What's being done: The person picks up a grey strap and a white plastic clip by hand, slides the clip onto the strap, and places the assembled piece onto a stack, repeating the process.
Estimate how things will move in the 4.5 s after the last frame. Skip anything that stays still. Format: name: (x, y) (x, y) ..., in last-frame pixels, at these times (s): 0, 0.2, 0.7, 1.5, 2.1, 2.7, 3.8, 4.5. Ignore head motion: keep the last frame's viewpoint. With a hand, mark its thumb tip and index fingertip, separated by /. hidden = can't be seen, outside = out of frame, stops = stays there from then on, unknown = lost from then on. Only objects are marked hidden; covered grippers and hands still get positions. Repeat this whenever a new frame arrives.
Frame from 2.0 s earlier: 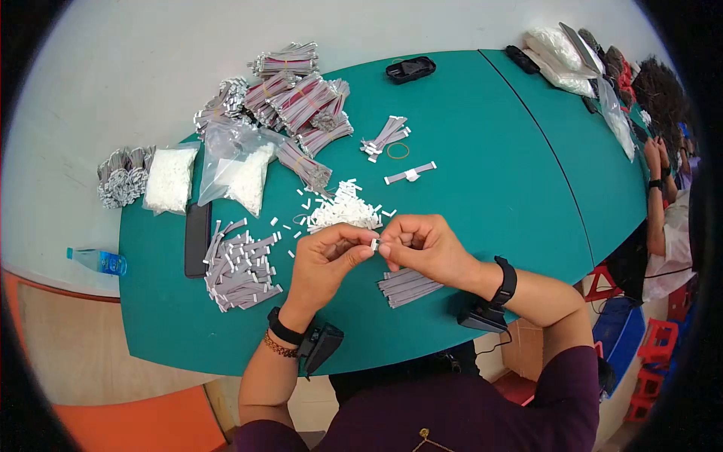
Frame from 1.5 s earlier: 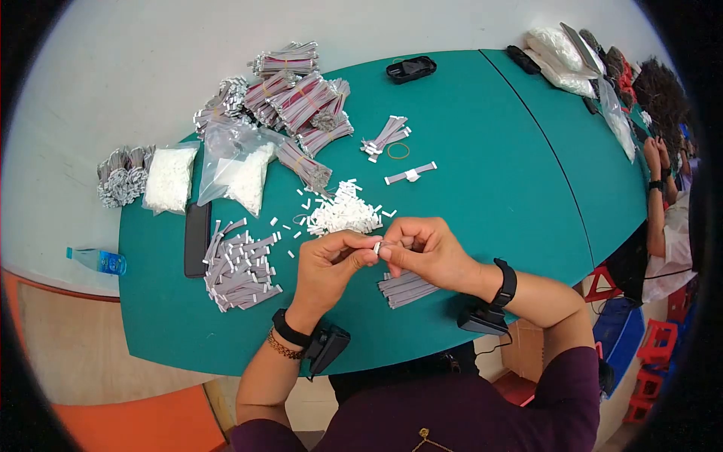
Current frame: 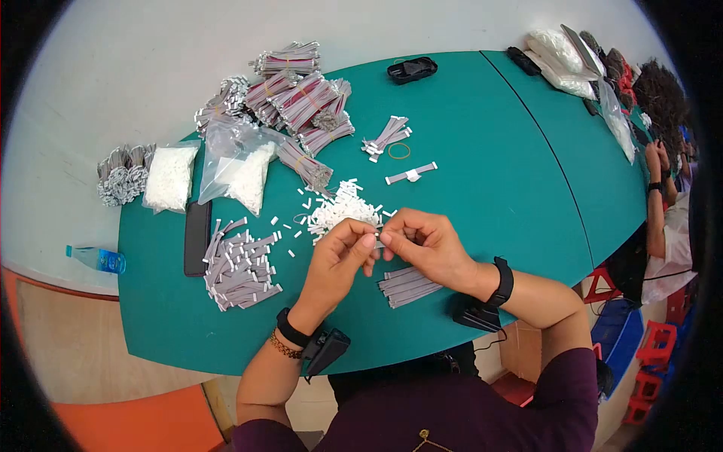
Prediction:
grey ribbon strap: (381, 240) (381, 243) (381, 255) (378, 254) (380, 255) (381, 259) (377, 258) (368, 243)
small white plastic clip: (375, 234) (375, 238) (373, 248) (374, 249) (374, 251) hidden hidden hidden
left hand: (373, 237)/(378, 239) (370, 237)/(375, 247) (368, 238)/(369, 253) (371, 241)/(368, 256) (372, 242)/(370, 257) (377, 247)/(370, 260) (373, 246)/(366, 258) (354, 231)/(354, 239)
right hand: (387, 238)/(387, 245) (388, 238)/(387, 245) (383, 247)/(386, 256) (383, 250)/(389, 257) (384, 253)/(389, 259) (384, 257)/(392, 264) (382, 252)/(386, 258) (378, 247)/(384, 254)

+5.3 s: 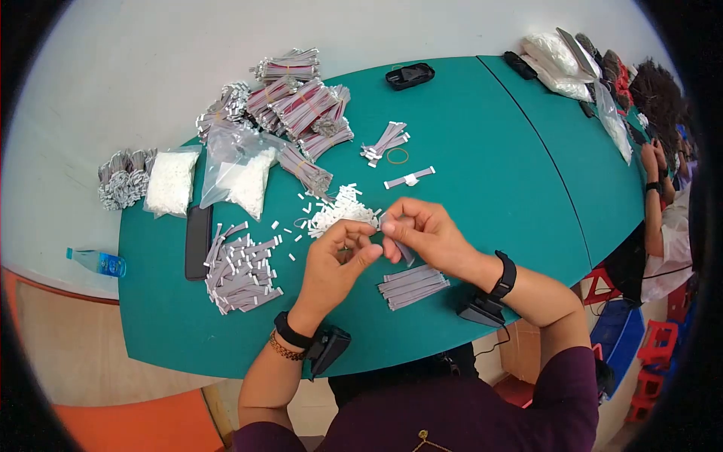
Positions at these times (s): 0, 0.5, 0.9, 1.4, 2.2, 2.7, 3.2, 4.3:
grey ribbon strap: (399, 243) (376, 238) (376, 237) (378, 236) (386, 254) (380, 246) (375, 238) (382, 236)
left hand: (381, 251)/(374, 235) (369, 242)/(364, 237) (370, 243)/(368, 238) (368, 241)/(370, 236) (368, 242)/(369, 238) (367, 241)/(366, 240) (369, 243)/(368, 242) (342, 247)/(340, 235)
right hand: (389, 229)/(382, 231) (382, 241)/(379, 239) (382, 241)/(380, 243) (383, 239)/(380, 243) (382, 244)/(380, 251) (381, 240)/(378, 248) (379, 243)/(377, 249) (383, 239)/(390, 242)

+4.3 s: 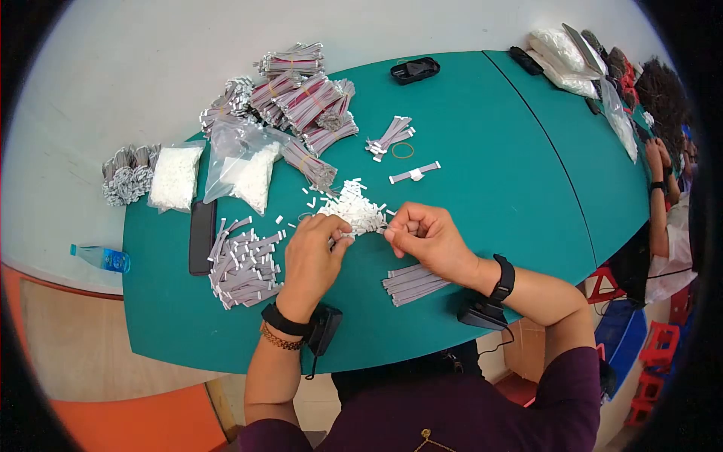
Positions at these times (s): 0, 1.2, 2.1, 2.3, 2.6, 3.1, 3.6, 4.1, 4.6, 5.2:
small white plastic clip: (345, 235) (372, 239) (375, 243) (376, 243) (376, 243) (377, 244) (377, 243) (377, 241) (378, 244) (374, 238)
left hand: (346, 242)/(344, 230) (370, 246)/(370, 231) (373, 249)/(373, 234) (373, 250)/(373, 235) (374, 250)/(373, 236) (375, 252)/(375, 237) (375, 252)/(375, 237) (374, 248)/(377, 233) (376, 250)/(378, 237) (375, 242)/(375, 234)
right hand: (388, 234)/(395, 238) (387, 246)/(393, 251) (388, 247)/(393, 251) (387, 246)/(395, 250) (387, 247)/(394, 251) (388, 246)/(397, 251) (389, 246)/(398, 251) (386, 246)/(392, 252) (387, 248)/(390, 256) (390, 235)/(390, 249)

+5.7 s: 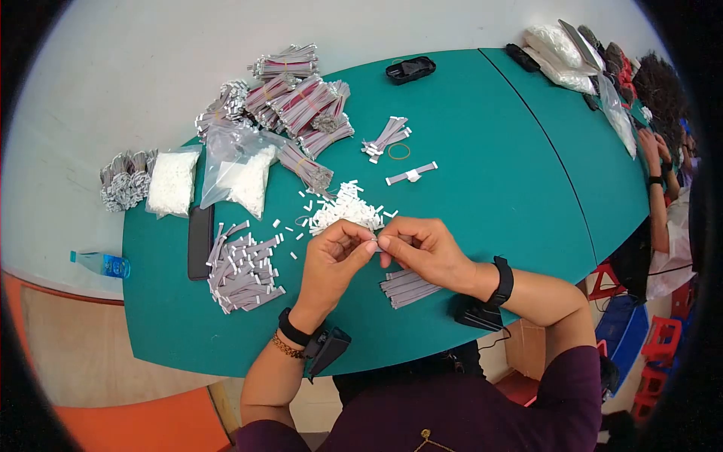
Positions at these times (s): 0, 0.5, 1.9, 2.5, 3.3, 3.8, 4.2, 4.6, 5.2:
grey ribbon strap: (381, 246) (382, 246) (380, 237) (379, 239) (378, 240) (378, 241) (379, 242) (381, 244) (390, 264)
small white plastic clip: hidden hidden (375, 234) hidden hidden hidden hidden hidden (370, 251)
left hand: (374, 245)/(371, 239) (375, 245)/(372, 239) (374, 238)/(375, 236) (372, 239)/(373, 238) (372, 241)/(371, 236) (371, 240)/(372, 237) (371, 237)/(373, 234) (369, 237)/(374, 247) (367, 239)/(369, 254)

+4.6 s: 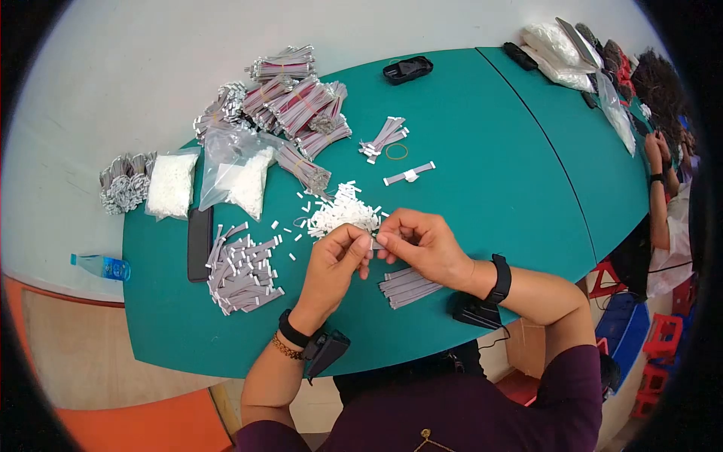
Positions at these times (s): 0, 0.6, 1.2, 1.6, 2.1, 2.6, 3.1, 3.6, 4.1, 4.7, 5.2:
grey ribbon strap: (378, 244) (388, 264) (389, 265) (379, 258) (378, 258) (369, 245) (364, 246) (268, 260) hidden hidden hidden
small white plastic clip: hidden (406, 275) (409, 277) hidden hidden hidden hidden (296, 254) hidden hidden hidden
grey ribbon strap: hidden hidden hidden hidden hidden hidden hidden (407, 270) (407, 270) (395, 274) (391, 241)
left hand: (367, 238)/(371, 248) (364, 239)/(367, 255) (365, 240)/(364, 255) (369, 243)/(367, 256) (372, 245)/(367, 255) (356, 235)/(357, 245) (349, 232)/(349, 239) (236, 257)/(239, 263) (207, 284)/(205, 284) (341, 243)/(338, 236) (338, 235)/(336, 233)
right hand: (383, 238)/(382, 242) (380, 249)/(382, 256) (380, 250)/(382, 256) (380, 251)/(384, 256) (380, 250)/(382, 258) (377, 249)/(380, 256) (375, 251)/(380, 259) (393, 223)/(394, 225) (410, 278)/(411, 269) (414, 276)/(415, 269) (396, 244)/(386, 245)

